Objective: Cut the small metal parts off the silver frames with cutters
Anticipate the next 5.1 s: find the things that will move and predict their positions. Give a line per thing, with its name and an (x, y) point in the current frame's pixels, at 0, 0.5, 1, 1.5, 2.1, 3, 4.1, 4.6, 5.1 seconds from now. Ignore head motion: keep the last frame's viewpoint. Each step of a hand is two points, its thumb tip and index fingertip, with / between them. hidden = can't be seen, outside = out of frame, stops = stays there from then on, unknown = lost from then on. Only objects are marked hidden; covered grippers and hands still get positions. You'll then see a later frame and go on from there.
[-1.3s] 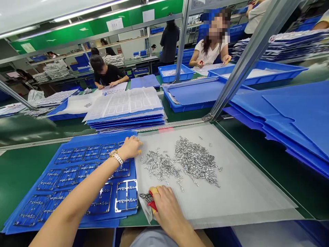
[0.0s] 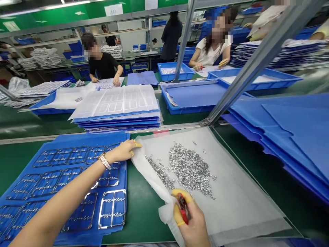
red-handled cutters: (182, 207) (154, 224) (152, 219) (162, 225) (158, 229) (158, 223) (154, 227) (177, 215) (172, 216)
white foam sheet: (203, 184) (197, 184) stops
small silver metal piece: hidden hidden hidden hidden hidden (161, 159) (163, 159) (167, 201) (165, 206)
left hand: (129, 152)/(143, 147) (132, 157)/(146, 145) (138, 152)/(146, 149) (139, 151)/(146, 147) (116, 156)/(132, 151) (161, 163)/(162, 163) (163, 160)/(162, 162) (170, 204)/(166, 210) (163, 211)/(165, 215)
right hand: (176, 202)/(174, 192) (161, 231)/(150, 211) (159, 228)/(149, 209) (168, 234)/(156, 211) (162, 240)/(152, 215) (159, 238)/(150, 210) (152, 241)/(148, 212) (172, 207)/(174, 201) (179, 219)/(166, 204)

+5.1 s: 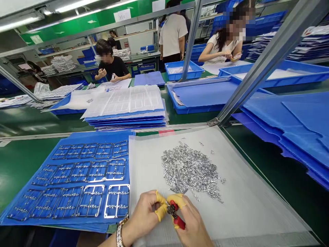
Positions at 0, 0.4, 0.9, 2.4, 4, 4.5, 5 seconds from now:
red-handled cutters: (174, 213) (172, 207) (179, 191) (170, 189) hidden hidden hidden
small silver metal piece: (168, 204) (164, 202) (164, 191) (162, 191) hidden hidden hidden
left hand: (166, 208)/(167, 212) (163, 209)/(165, 214) (163, 191)/(166, 196) (161, 191)/(162, 199) unknown
right hand: (181, 217)/(168, 201) (179, 216)/(164, 199) (171, 189)/(170, 180) (166, 188)/(164, 177) unknown

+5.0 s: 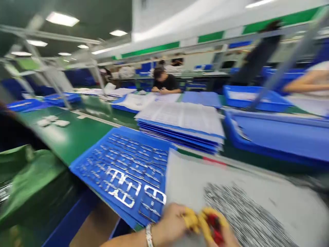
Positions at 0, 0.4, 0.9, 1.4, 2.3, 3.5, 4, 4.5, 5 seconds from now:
red-handled cutters: hidden (225, 234) (225, 237) outside outside outside outside outside outside
small silver metal piece: hidden (208, 225) (208, 226) (216, 241) outside outside outside outside outside
left hand: (201, 221)/(202, 230) (209, 226)/(207, 236) (208, 228)/(207, 239) (212, 240)/outside (211, 246)/outside outside outside outside outside

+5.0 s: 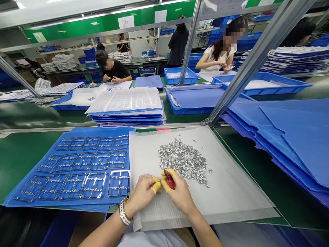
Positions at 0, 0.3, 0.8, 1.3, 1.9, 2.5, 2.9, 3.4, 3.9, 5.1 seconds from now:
red-handled cutters: (169, 180) (169, 180) (174, 185) (174, 187) (173, 189) (177, 183) (176, 186) (172, 182) (195, 166) (214, 165)
left hand: (160, 183)/(162, 191) (159, 179)/(161, 179) (160, 180)/(162, 180) (161, 182)/(164, 183) (160, 183)/(163, 185) (160, 177)/(161, 179) (160, 177)/(160, 178) (158, 175)/(158, 174) (159, 176)/(160, 174) (189, 161)/(192, 160)
right hand: (164, 179)/(162, 173) (165, 178)/(163, 171) (176, 188)/(171, 181) (176, 192)/(170, 186) (177, 193)/(174, 194) (179, 187)/(174, 180) (179, 189)/(172, 180) (179, 185)/(170, 176) (198, 168)/(193, 161) (210, 164)/(210, 157)

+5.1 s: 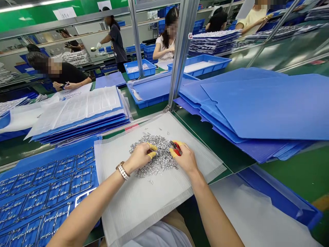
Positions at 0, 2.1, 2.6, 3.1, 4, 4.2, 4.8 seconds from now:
red-handled cutters: (176, 148) (148, 204) (140, 201) (142, 195) (149, 188) (151, 187) (146, 195)
white foam sheet: (154, 172) (156, 159) (157, 158) (156, 157) (158, 157) (158, 156) (160, 158)
left hand: (154, 153)/(157, 150) (115, 172)/(116, 169) (109, 162)/(110, 157) (108, 162)/(110, 157) (109, 148)/(110, 152) (109, 145)/(111, 149) (127, 154)/(130, 154)
right hand: (172, 149)/(172, 142) (150, 203)/(142, 191) (149, 203)/(138, 191) (150, 196)/(139, 188) (155, 187)/(145, 179) (157, 186)/(146, 178) (154, 197)/(142, 187)

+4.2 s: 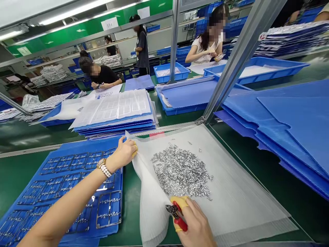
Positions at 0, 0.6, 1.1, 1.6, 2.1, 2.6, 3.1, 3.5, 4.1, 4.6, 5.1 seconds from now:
red-handled cutters: (176, 214) (168, 220) (168, 221) (168, 220) (167, 220) (166, 221) (166, 221) (167, 222) (173, 221) (199, 223) (221, 231)
white foam sheet: (195, 184) (193, 183) (193, 184) (194, 184) (193, 183) (193, 183) (193, 183) (192, 183) (194, 184) (189, 183) (195, 180)
pile of small silver parts: (181, 172) (181, 172) (181, 172) (181, 172) (181, 172) (181, 172) (181, 172) (181, 172) (181, 173) (194, 170) (198, 167)
left hand: (134, 150)/(135, 154) (150, 165)/(153, 164) (154, 168)/(156, 165) (156, 166)/(156, 166) (157, 170)/(157, 166) (154, 165)/(155, 166) (152, 158)/(151, 163) (139, 156)/(140, 148) (139, 150)/(142, 150) (151, 133)/(153, 131) (153, 127)/(154, 126)
right hand: (184, 215)/(171, 201) (177, 225)/(164, 208) (176, 225)/(164, 209) (176, 226)/(164, 210) (175, 226)/(164, 212) (174, 227)/(164, 215) (174, 226)/(164, 214) (175, 225)/(165, 214) (181, 228)/(167, 210) (201, 221)/(194, 208) (218, 215)/(216, 205)

